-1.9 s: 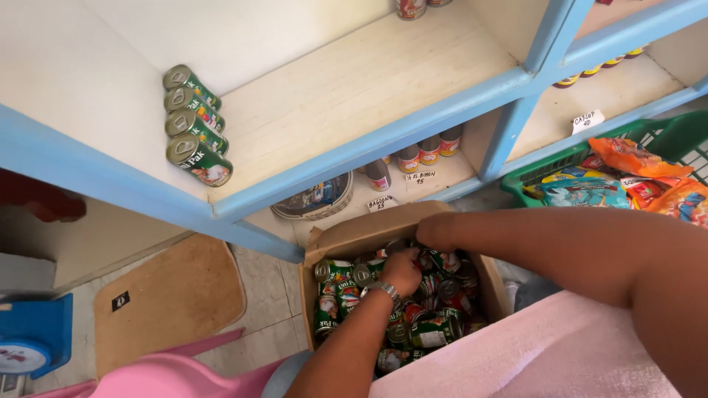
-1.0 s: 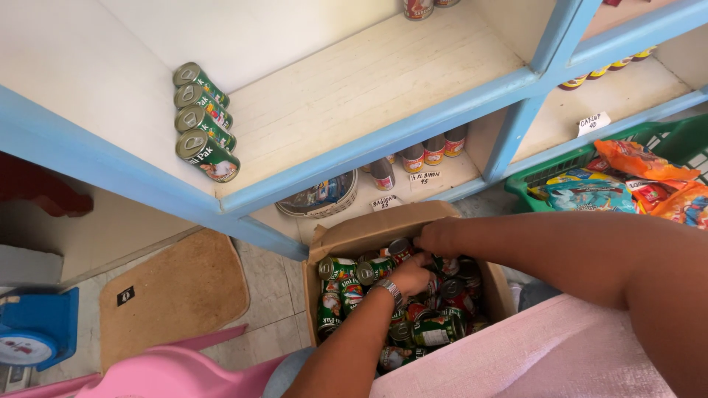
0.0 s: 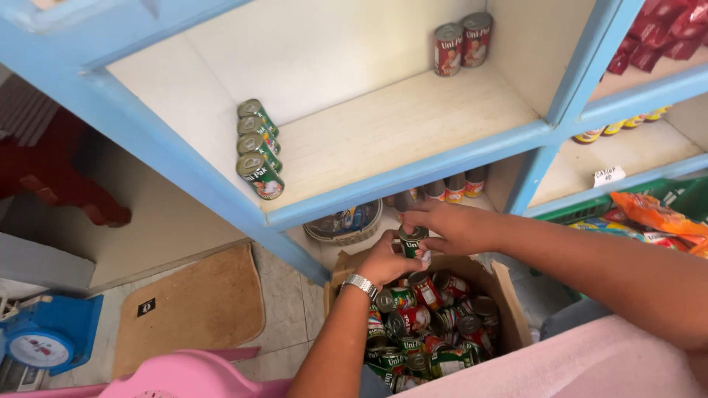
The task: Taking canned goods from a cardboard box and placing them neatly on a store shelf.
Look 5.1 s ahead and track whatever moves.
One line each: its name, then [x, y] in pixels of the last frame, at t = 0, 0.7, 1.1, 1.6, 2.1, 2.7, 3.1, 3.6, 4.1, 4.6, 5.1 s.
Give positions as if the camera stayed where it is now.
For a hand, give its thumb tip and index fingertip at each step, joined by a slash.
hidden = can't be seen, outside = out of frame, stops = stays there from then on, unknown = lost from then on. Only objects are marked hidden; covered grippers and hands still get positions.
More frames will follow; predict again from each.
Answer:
green Uni-Pak can: [415, 243] [340, 164] [311, 162] [303, 153] [291, 143] [281, 141] [279, 139] [287, 137] stops
left hand: [423, 265]/[412, 239] [348, 189]/[317, 163] [318, 181]/[287, 161] [314, 183]/[296, 167] [317, 182]/[291, 160] [310, 180]/[284, 158] [312, 182]/[286, 158] [320, 180]/[299, 160] [369, 189]/[366, 176] [391, 274]/[380, 261] [401, 295]/[388, 276]
right hand: [427, 251]/[413, 235] [361, 179]/[349, 163] [321, 178]/[306, 165] [309, 163]/[290, 146] [321, 168]/[304, 148] [320, 173]/[294, 149] [322, 182]/[302, 162] [379, 251]/[362, 241] [408, 269]/[393, 264] [420, 280]/[400, 273] [422, 287]/[400, 274]

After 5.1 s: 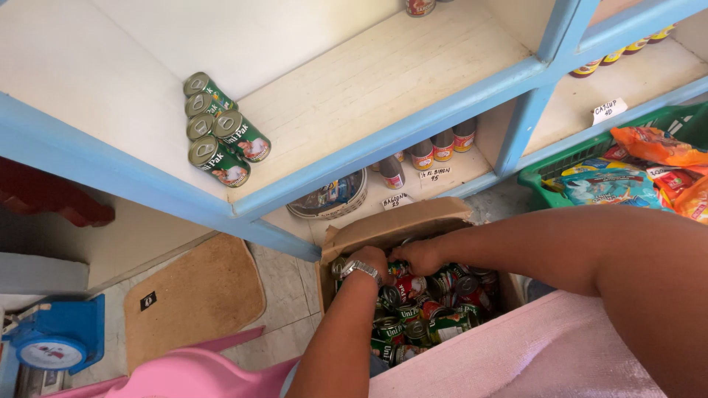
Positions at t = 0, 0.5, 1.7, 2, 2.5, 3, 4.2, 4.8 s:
green Uni-Pak can: [396, 270] [397, 267] [308, 181] [278, 168] [257, 159] [250, 161] [247, 143] [249, 138]
left hand: [392, 285]/[378, 265] [390, 269]/[378, 266] [314, 195]/[279, 173] [284, 184]/[248, 171] [269, 179]/[231, 157] [280, 191]/[235, 167] [285, 180]/[255, 155] [294, 179]/[261, 150]
right hand: [414, 273]/[390, 260] [414, 271]/[392, 255] [334, 203]/[322, 169] [303, 182]/[290, 151] [279, 172]/[281, 145] [283, 169]/[273, 147] [301, 177]/[261, 153] [288, 175]/[262, 148]

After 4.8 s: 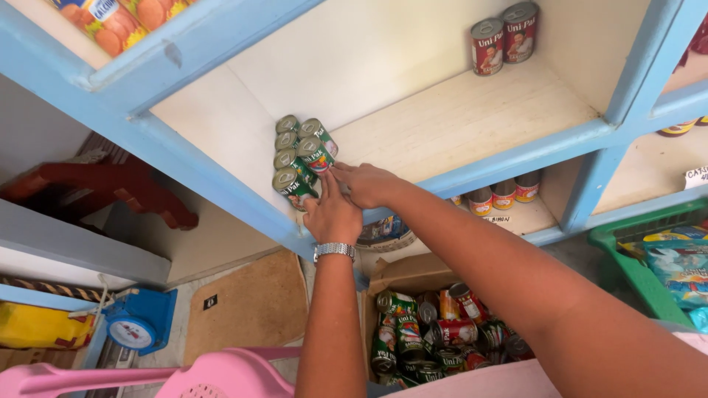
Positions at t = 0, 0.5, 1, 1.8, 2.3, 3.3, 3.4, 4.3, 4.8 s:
green Uni-Pak can: [396, 303] [396, 303] [396, 303] [392, 297] [393, 296] [392, 296] [392, 297] [383, 271] [340, 198]
left hand: [349, 197]/[324, 168] [341, 200]/[324, 173] [372, 275]/[375, 272] [375, 298]/[379, 293] [389, 306]/[377, 301] [394, 315]/[383, 314] [392, 313]/[379, 313] [379, 277]/[370, 259] [345, 222]/[308, 197]
right hand: [344, 193]/[326, 167] [336, 184]/[328, 164] [336, 223]/[332, 210] [406, 297]/[402, 293] [408, 292]/[406, 294] [400, 306]/[396, 295] [399, 307]/[389, 291] [395, 294]/[392, 266] [352, 222]/[344, 183]

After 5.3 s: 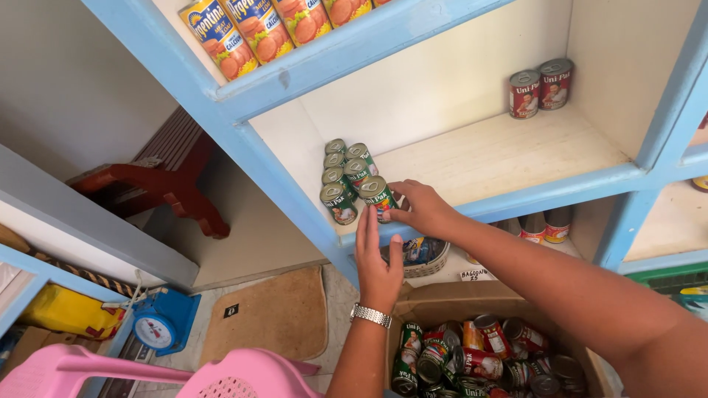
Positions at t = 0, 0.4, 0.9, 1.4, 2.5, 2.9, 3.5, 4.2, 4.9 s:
green Uni-Pak can: [378, 198] [375, 198] [368, 197] [360, 194] [357, 184] [364, 181] stops
left hand: [396, 237]/[369, 206] [395, 236]/[367, 207] [392, 233]/[366, 211] [379, 228]/[360, 206] [379, 219]/[358, 195] [372, 234]/[363, 209] [399, 255]/[390, 247] [417, 321]/[428, 316] [418, 341]/[412, 325]
right hand: [386, 218]/[384, 187] [390, 211]/[383, 186] [390, 213]/[381, 194] [392, 217]/[368, 195] [386, 218]/[367, 197] [393, 238]/[371, 220] [408, 259]/[391, 251] [452, 367]/[438, 347] [436, 370]/[436, 343]

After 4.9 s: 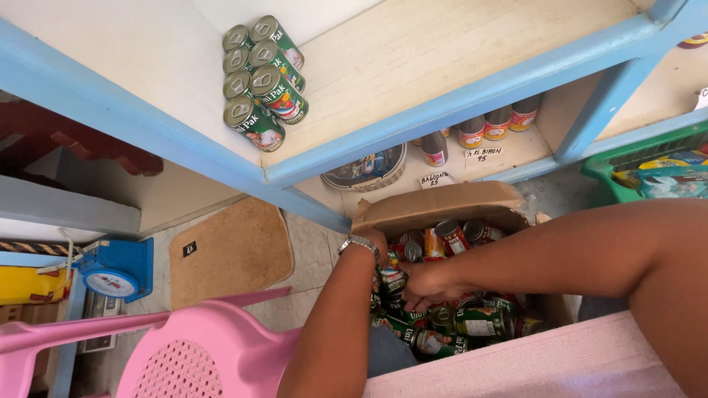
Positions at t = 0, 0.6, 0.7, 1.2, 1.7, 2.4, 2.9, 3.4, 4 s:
green Uni-Pak can: [389, 263] [394, 260] [394, 259] [385, 247] [343, 182] [297, 141] [285, 138] [280, 135] [278, 133]
left hand: [384, 266]/[377, 249] [376, 254]/[374, 250] [375, 255]/[373, 252] [377, 245]/[364, 229] [347, 184]/[334, 173] [308, 156]/[299, 147] [304, 165]/[279, 132] [303, 166]/[265, 139] [312, 164]/[273, 141]
right hand: [402, 295]/[401, 265] [404, 267]/[400, 255] [403, 264]/[400, 255] [395, 252]/[393, 240] [360, 207]/[356, 182] [327, 158]/[322, 125] [331, 155]/[314, 117] [330, 156]/[307, 133] [327, 156]/[303, 127]

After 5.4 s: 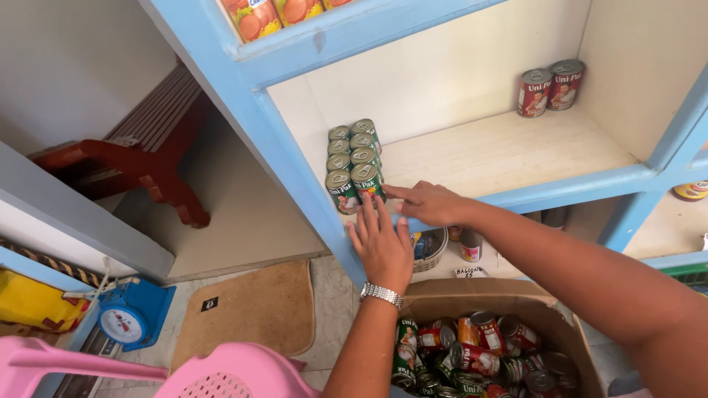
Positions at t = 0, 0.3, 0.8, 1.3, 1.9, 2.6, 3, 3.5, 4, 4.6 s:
red Uni-Pak can: [476, 359] [476, 359] [476, 359] [476, 359] [476, 359] [476, 359] [476, 359] [468, 355] [471, 356] [460, 322]
left hand: [403, 220]/[375, 198] [412, 220]/[378, 198] [423, 222]/[378, 198] [422, 218]/[378, 194] [419, 223]/[384, 190] [418, 229]/[400, 200] [452, 298]/[449, 296] [453, 359]/[441, 349] [459, 360]/[443, 354] [455, 334]/[441, 324]
right hand: [398, 207]/[384, 185] [396, 183]/[387, 166] [385, 158]/[377, 151] [371, 130]/[357, 145] [391, 201]/[388, 177] [449, 299]/[438, 288] [480, 341]/[477, 342] [475, 353]/[470, 348] [473, 356]/[466, 352] [468, 348]/[456, 317]

